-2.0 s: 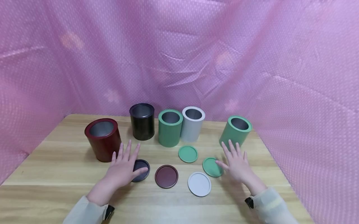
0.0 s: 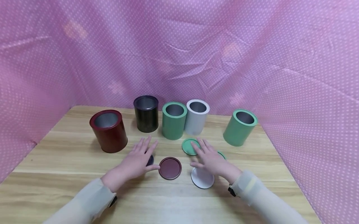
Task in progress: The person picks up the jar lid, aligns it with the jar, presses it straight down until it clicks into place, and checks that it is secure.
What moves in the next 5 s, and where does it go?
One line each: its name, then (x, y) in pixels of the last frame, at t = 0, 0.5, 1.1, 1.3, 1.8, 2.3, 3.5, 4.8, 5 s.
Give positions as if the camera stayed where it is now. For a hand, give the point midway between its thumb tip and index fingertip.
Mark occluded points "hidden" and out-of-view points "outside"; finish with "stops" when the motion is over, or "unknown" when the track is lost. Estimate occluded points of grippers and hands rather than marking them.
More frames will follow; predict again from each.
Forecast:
left hand: (156, 153) (161, 158) (163, 162) (164, 165) (165, 168) (163, 168) (163, 168) (166, 168) (166, 166)
right hand: (188, 153) (178, 160) (175, 165) stops

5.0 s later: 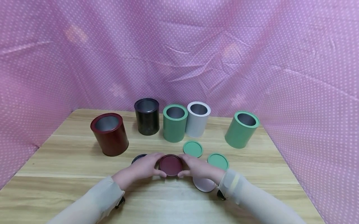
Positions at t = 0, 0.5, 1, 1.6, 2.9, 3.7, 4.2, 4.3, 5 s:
dark red round lid: (171, 165) (168, 157) (160, 148) (149, 136) (118, 119) (107, 112) stops
left hand: (165, 165) (161, 157) (153, 147) (142, 135) (111, 120) (99, 113) stops
right hand: (174, 165) (171, 158) (163, 148) (154, 135) (127, 119) (116, 112) (113, 113) stops

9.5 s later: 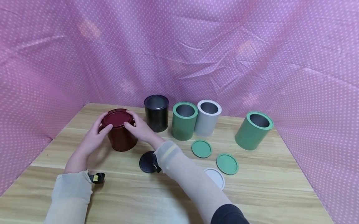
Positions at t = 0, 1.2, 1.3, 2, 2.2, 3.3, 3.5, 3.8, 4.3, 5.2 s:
right hand: (123, 117) (124, 116) (124, 116) (123, 115) (123, 115) (124, 116) (124, 116) (124, 116) (125, 117) (142, 123)

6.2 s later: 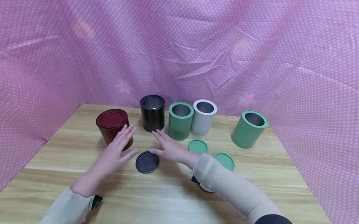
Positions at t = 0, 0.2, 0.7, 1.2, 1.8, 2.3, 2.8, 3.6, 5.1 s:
black round lid: (148, 162) (148, 162) (148, 162) (148, 162) (148, 162) (147, 159) (147, 159) (147, 161) (148, 145)
left hand: (136, 139) (138, 144) (138, 149) (139, 156) (140, 161) (138, 162) (138, 161) (139, 164) (139, 146)
right hand: (149, 140) (149, 142) (150, 148) (150, 154) (151, 157) (151, 158) (151, 157) (151, 160) (153, 143)

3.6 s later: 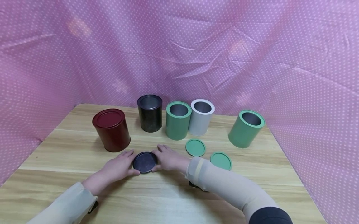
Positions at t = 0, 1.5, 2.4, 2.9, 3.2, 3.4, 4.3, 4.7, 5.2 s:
black round lid: (145, 162) (146, 145) (145, 126) (146, 112) (148, 106) (148, 104) (150, 100) (151, 96) (151, 95)
left hand: (137, 164) (137, 147) (135, 128) (137, 113) (138, 107) (139, 105) (142, 100) (144, 97) unknown
right hand: (149, 160) (151, 143) (151, 123) (153, 110) (154, 104) (154, 102) (156, 98) (157, 95) (156, 95)

